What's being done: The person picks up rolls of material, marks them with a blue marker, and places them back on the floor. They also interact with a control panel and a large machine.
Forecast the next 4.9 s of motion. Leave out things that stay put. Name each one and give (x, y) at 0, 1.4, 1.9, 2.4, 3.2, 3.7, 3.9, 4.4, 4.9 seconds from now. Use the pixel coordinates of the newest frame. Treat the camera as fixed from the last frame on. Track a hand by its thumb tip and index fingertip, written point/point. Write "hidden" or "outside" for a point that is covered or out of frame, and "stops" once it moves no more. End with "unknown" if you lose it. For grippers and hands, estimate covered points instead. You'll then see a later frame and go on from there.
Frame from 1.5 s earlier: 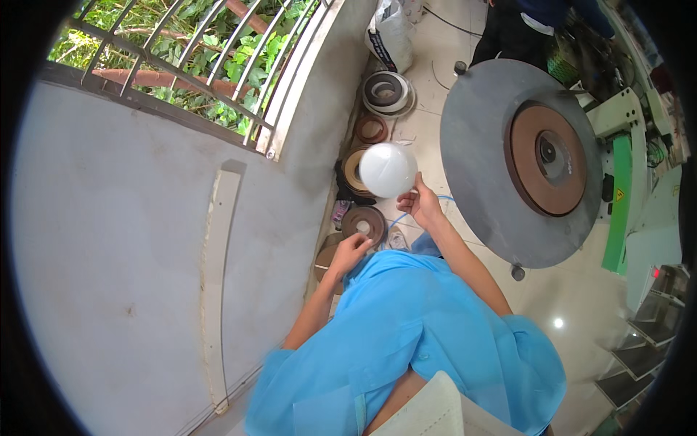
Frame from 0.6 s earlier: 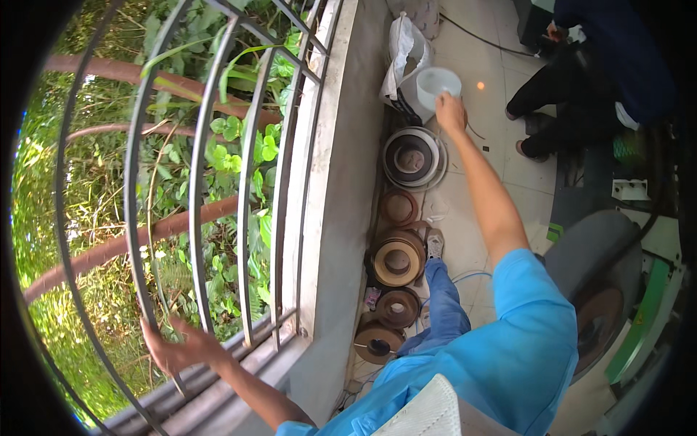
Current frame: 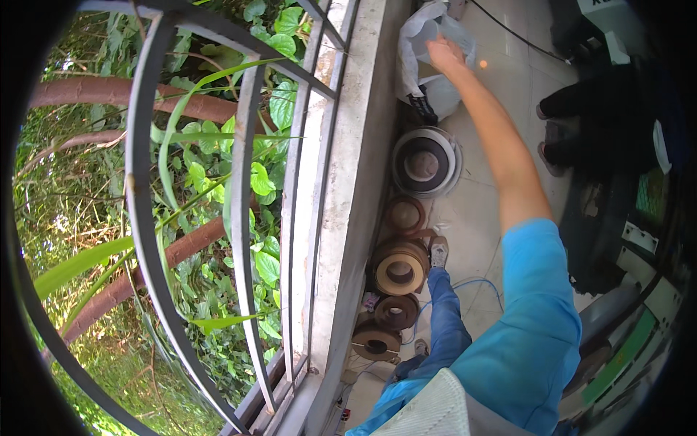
right hand: (433, 50)/(430, 46) (483, 413)/(483, 407) (467, 419)/(469, 414) (540, 381)/(569, 377) (547, 374)/(578, 363) (547, 376)/(578, 363) (548, 373)/(579, 360) (522, 394)/(543, 392) (488, 395)/(494, 393)

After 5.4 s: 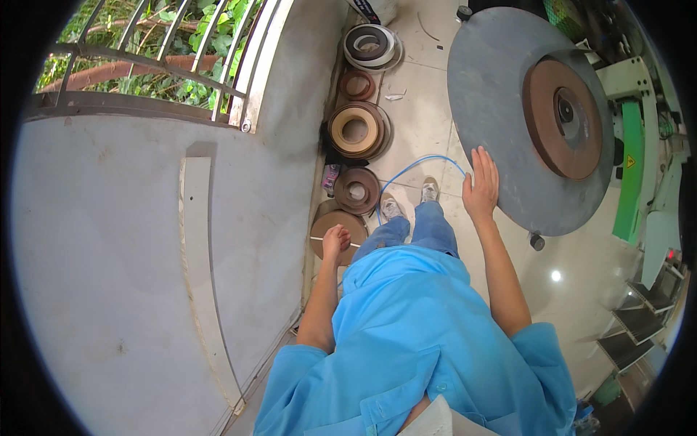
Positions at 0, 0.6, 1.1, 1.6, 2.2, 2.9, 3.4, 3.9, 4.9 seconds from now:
left hand: (339, 225)/(343, 225) (333, 230)/(337, 232) (321, 191)/(319, 186) (278, 41)/(270, 35) (265, 62)/(255, 58) (271, 63)/(262, 57) (271, 59)/(265, 54) stops
right hand: (471, 176)/(475, 151) (467, 175)/(472, 150) (459, 175)/(464, 152) (367, 111)/(371, 106) (366, 71)/(366, 63) (370, 35)/(372, 37) (367, 34)/(367, 41) (368, 45)/(370, 52) (363, 63)/(365, 54)

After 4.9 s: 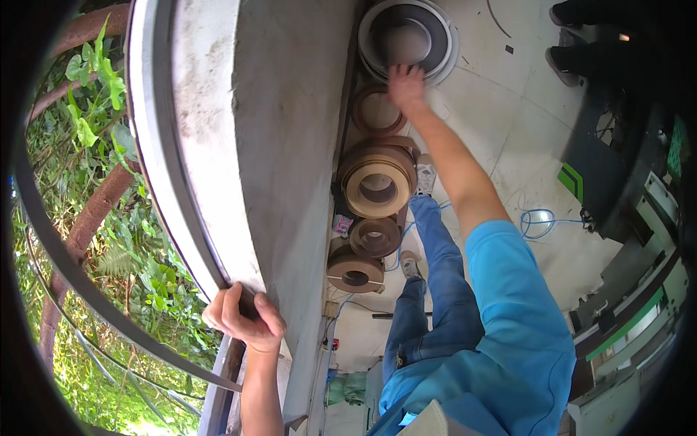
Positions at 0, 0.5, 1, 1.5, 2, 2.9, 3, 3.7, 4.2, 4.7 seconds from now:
left hand: (257, 295)/(233, 286) (249, 241)/(231, 235) (408, 298)/(405, 292) (387, 291)/(383, 296) (484, 334)/(483, 327) (553, 334)/(553, 329) (544, 335)/(544, 330) (468, 344)/(465, 338) (490, 346)/(489, 339) (486, 353)/(486, 347)
right hand: (395, 83)/(399, 64) (358, 266)/(360, 256) (418, 323)/(421, 314) (453, 323)/(451, 319) (479, 333)/(475, 330) (520, 326)/(517, 327) (527, 323)/(525, 325) (483, 360)/(482, 352) (485, 334)/(483, 325) (465, 366)/(462, 362)

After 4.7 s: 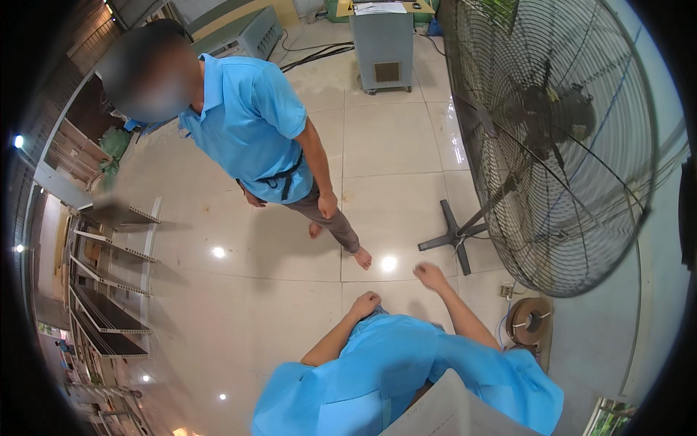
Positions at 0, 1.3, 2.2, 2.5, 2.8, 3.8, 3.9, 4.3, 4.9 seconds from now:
left hand: (380, 299)/(378, 299) (342, 146)/(340, 150) (419, 111)/(418, 114) (421, 88)/(422, 94) (427, 95)/(429, 99) (424, 98)/(425, 104) (426, 104)/(427, 111) (413, 102)/(415, 108) (451, 93)/(453, 97)
right hand: (412, 271)/(415, 270) outside outside outside unknown

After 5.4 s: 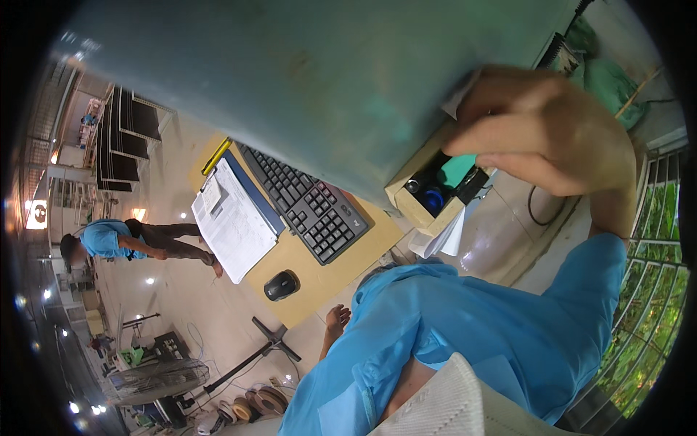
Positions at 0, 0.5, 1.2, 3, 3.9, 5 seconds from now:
blue marker: (432, 199) hidden hidden (289, 270) (163, 259) (243, 271)
left hand: (339, 304)/(342, 304) (354, 312)/(357, 312) (336, 330)/(340, 329) (220, 279)/(227, 266) (160, 265)/(167, 263) (244, 280)/(240, 281)
right hand: (497, 170)/(469, 143) (463, 174)/(463, 156) (485, 120)/(507, 112) (287, 230)/(287, 217) (149, 259)/(156, 258) (325, 317)/(327, 318)

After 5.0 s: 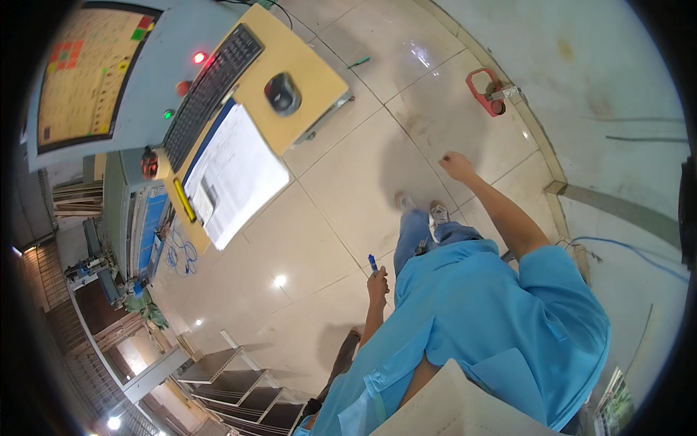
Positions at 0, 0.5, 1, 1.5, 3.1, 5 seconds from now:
blue marker: (374, 267) (369, 205) (458, 185) (375, 75) (401, 233) (330, 321)
slim green utility knife: (358, 63) (358, 63) (358, 63) (361, 59) outside hidden
left hand: (383, 266)/(385, 273) (380, 203)/(386, 211) (458, 179)/(466, 182) (375, 75)/(368, 75) (405, 219)/(388, 232) (330, 314)/(333, 311)
right hand: (441, 161)/(445, 162) (399, 77)/(404, 78) (373, 68)/(374, 65) (376, 55)/(370, 55) outside unknown

